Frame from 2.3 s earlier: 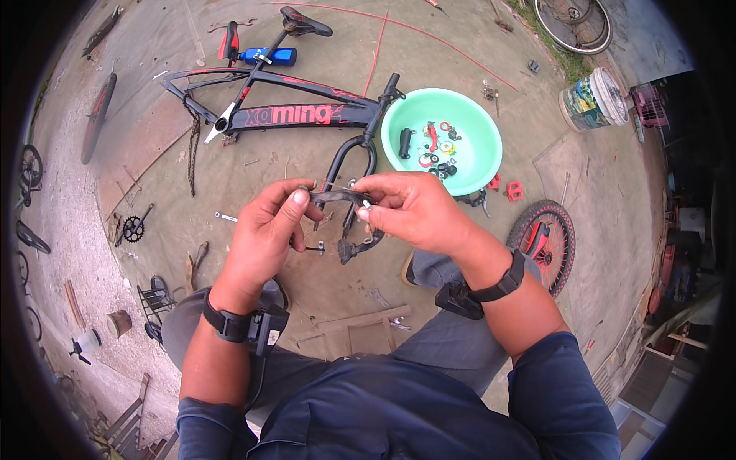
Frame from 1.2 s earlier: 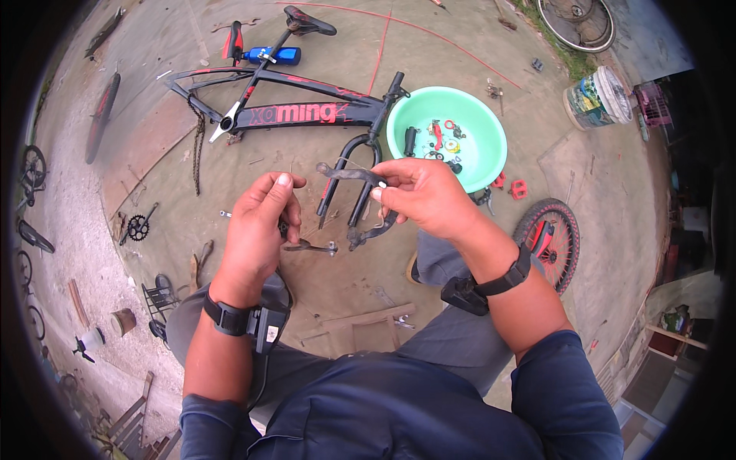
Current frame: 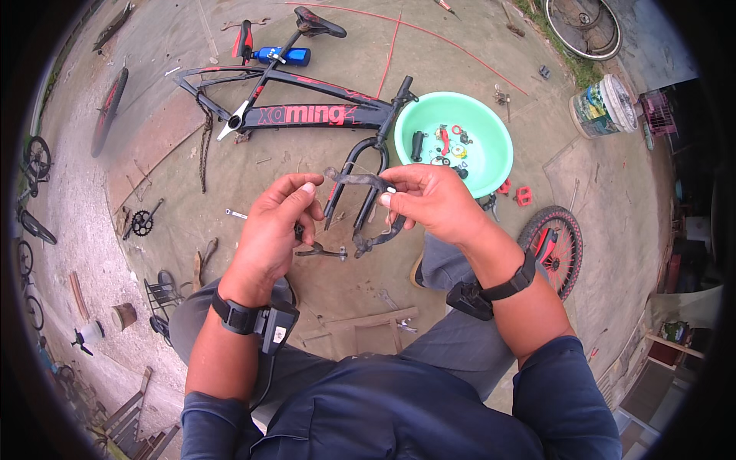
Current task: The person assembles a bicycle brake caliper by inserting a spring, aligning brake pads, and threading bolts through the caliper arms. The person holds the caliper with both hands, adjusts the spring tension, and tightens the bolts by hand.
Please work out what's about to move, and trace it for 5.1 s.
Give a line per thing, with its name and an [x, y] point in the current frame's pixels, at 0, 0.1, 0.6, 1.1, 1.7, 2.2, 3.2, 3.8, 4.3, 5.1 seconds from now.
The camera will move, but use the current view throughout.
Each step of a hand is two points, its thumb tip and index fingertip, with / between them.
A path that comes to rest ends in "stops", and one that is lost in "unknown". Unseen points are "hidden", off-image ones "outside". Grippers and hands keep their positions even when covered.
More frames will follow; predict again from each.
black curved brake caliper arm with pivot bolt and spring: [381, 185] [381, 185] [374, 193] [375, 198] [374, 197] [375, 196] [377, 193] [389, 176] [385, 177] [385, 216]
black Y-shaped brake caliper arm: [315, 251] [315, 251] [315, 250] [317, 249] [316, 244] [318, 244] [315, 244] [318, 222] [349, 195] [355, 174]
left hand: [310, 187]/[321, 181] [311, 189]/[321, 182] [321, 198]/[323, 182] [325, 203]/[327, 182] [327, 204]/[324, 180] [324, 203]/[324, 179] [321, 197]/[322, 180] [276, 179]/[286, 164] [294, 197]/[297, 160] [321, 204]/[322, 171]
right hand: [384, 200]/[376, 186] [384, 199]/[375, 184] [385, 207]/[375, 191] [385, 209]/[375, 191] [386, 209]/[375, 189] [386, 208]/[377, 188] [388, 206]/[380, 186] [394, 190]/[390, 169] [384, 192]/[381, 171] [380, 195]/[374, 176]

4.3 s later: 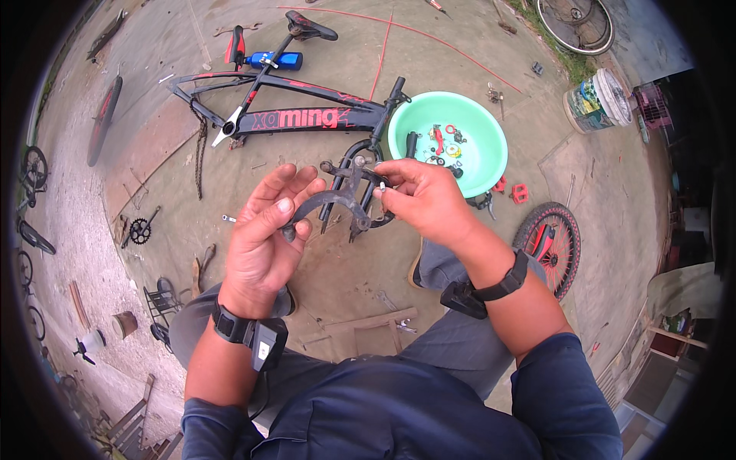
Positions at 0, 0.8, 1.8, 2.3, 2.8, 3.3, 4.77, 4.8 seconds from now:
black curved brake caliper arm with pivot bolt and spring: [378, 179] [379, 218] [379, 225] [379, 227] [379, 229] stops
black Y-shaped brake caliper arm: [342, 198] [348, 177] [347, 183] [347, 184] [345, 185] stops
left hand: [287, 202]/[290, 165] [314, 208]/[314, 175] [320, 208]/[318, 191] [322, 208]/[317, 190] [319, 206]/[313, 185] [317, 208]/[312, 191] [321, 204]/[321, 206] [321, 204]/[321, 206]
right hand: [377, 194]/[374, 173] [373, 197]/[367, 179] [377, 207]/[364, 183] [376, 210]/[363, 186] [369, 211]/[361, 188] stops

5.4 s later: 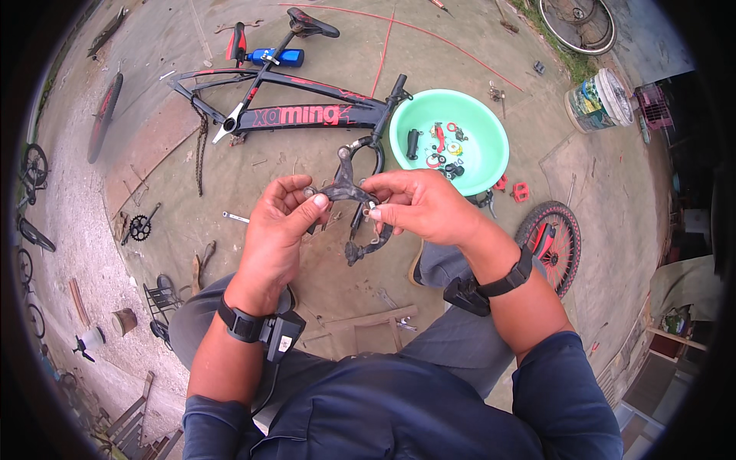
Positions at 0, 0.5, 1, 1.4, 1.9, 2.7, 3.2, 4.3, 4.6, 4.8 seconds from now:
black Y-shaped brake caliper arm: [344, 190] [343, 191] [342, 191] [345, 193] [346, 193] [348, 194] [348, 193] [346, 186] [347, 182] [351, 174]
left hand: [321, 196]/[312, 182] [321, 197]/[315, 182] [319, 198]/[315, 182] [322, 201]/[316, 183] [323, 201]/[315, 184] [325, 201]/[325, 184] [324, 198]/[325, 192] [325, 195]/[329, 202] [329, 195]/[332, 197] [338, 203]/[332, 184]
right hand: [376, 212]/[360, 190] [374, 215]/[358, 192] [373, 217]/[358, 194] [374, 218]/[361, 193] [369, 224]/[359, 195] [369, 221]/[358, 198] [364, 220]/[353, 187] [360, 204]/[351, 189] [353, 195]/[352, 182] [357, 184]/[355, 170]

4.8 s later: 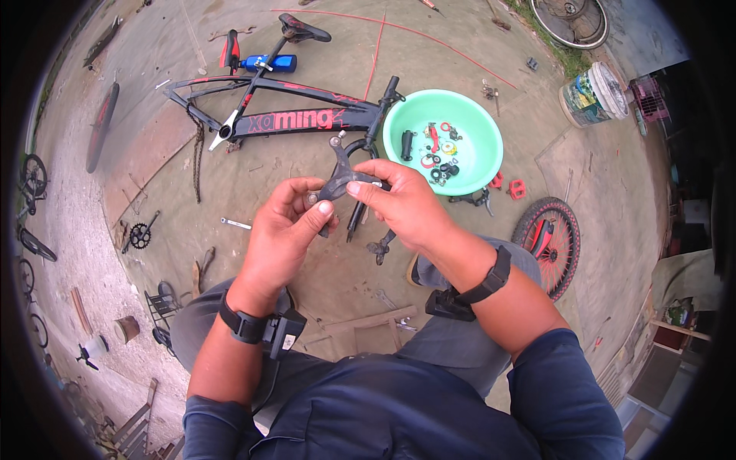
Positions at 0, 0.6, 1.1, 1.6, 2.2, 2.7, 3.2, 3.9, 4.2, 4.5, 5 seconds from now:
black curved brake caliper arm with pivot bolt and spring: [389, 236] [389, 182] [389, 182] [394, 184] [396, 184] [397, 184] [396, 183] [381, 184] [378, 184] [397, 226] [397, 220]
black Y-shaped brake caliper arm: [342, 177] [343, 170] [344, 173] [356, 186] [357, 187] [358, 187] [357, 186] [351, 188] [347, 189] [344, 185] [345, 182]
left hand: [329, 206]/[324, 188] [344, 227]/[325, 184] [341, 222]/[327, 189] [328, 219]/[335, 201] [332, 224]/[338, 211] [331, 227]/[334, 195] [332, 226]/[334, 200] [326, 224]/[334, 208] [321, 220]/[327, 203] [316, 212]/[323, 198] [322, 216]/[321, 186]
right hand: [348, 186]/[346, 173] [354, 179]/[353, 168] [355, 181]/[353, 170] [364, 194]/[363, 179] [367, 196]/[362, 183] [366, 194]/[362, 183] [367, 189]/[362, 182] [362, 187]/[353, 185] [360, 185]/[350, 186] [358, 186]/[348, 186] [360, 182]/[350, 179]

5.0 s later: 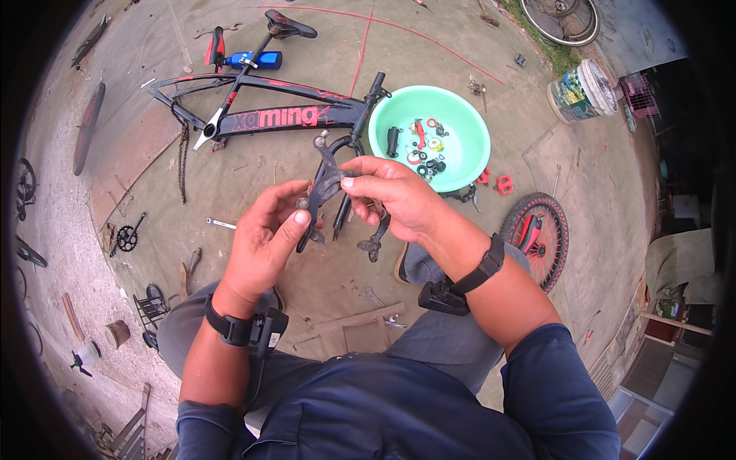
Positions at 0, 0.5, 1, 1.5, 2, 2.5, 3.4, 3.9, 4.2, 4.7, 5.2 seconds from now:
black curved brake caliper arm with pivot bolt and spring: [383, 219] [385, 205] [385, 203] [393, 179] [392, 179] [374, 191] [395, 337] [396, 366] [405, 380] [406, 402] [422, 401]
black Y-shaped brake caliper arm: [329, 181] [332, 178] [332, 178] [349, 152] [346, 153] [341, 157] [383, 299] [393, 329] [403, 354] [401, 380] [416, 374]
left hand: [306, 216]/[305, 185] [315, 222]/[311, 182] [306, 208]/[310, 181] [294, 203]/[348, 213] [300, 205]/[357, 218] [284, 197]/[325, 210] [321, 324]/[331, 310] [308, 357]/[330, 333] [361, 375]/[362, 343] [367, 393]/[367, 375] [377, 406]/[364, 398]
right hand: [344, 181]/[334, 178] [353, 167]/[340, 171] [357, 165]/[341, 170] [377, 145]/[360, 145] [376, 146]/[358, 146] [368, 158]/[355, 156] [397, 313]/[375, 306] [405, 352]/[381, 339] [418, 374]/[387, 366] [420, 400]/[387, 389] [434, 385]/[397, 383]

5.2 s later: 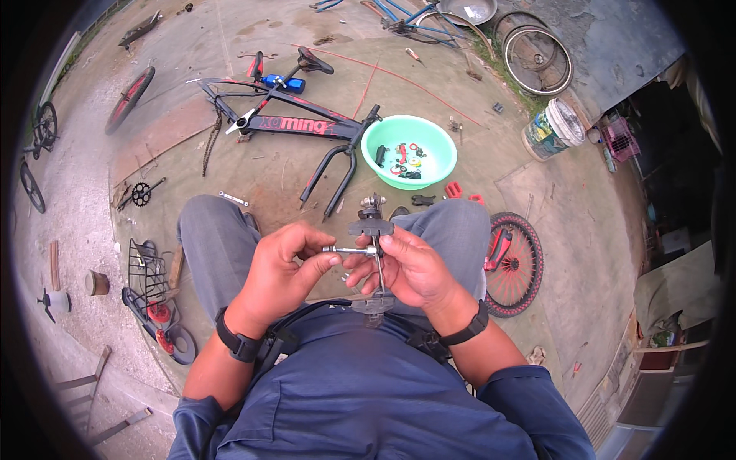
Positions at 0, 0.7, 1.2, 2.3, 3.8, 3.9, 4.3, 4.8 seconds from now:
black curved brake caliper arm with pivot bolt and spring: [377, 262] [380, 262] [387, 261] [393, 254] [380, 264] [379, 264] [383, 242] [384, 238]
black Y-shaped brake caliper arm: [371, 221] [368, 227] [363, 232] [349, 252] [340, 280] [339, 280] [340, 258] [341, 251]
left hand: [336, 260]/[326, 247] [335, 259]/[322, 246] [344, 266]/[321, 252] [324, 255]/[337, 241] [304, 267]/[308, 259] [301, 264]/[308, 256] [307, 254]/[309, 241] [308, 258]/[316, 241]
right hand: [386, 236]/[356, 238] [387, 231]/[358, 234] [386, 221]/[355, 229] [367, 263]/[356, 249] [363, 281]/[354, 253] [363, 280]/[355, 252] [360, 261]/[357, 236] [363, 253]/[356, 233]

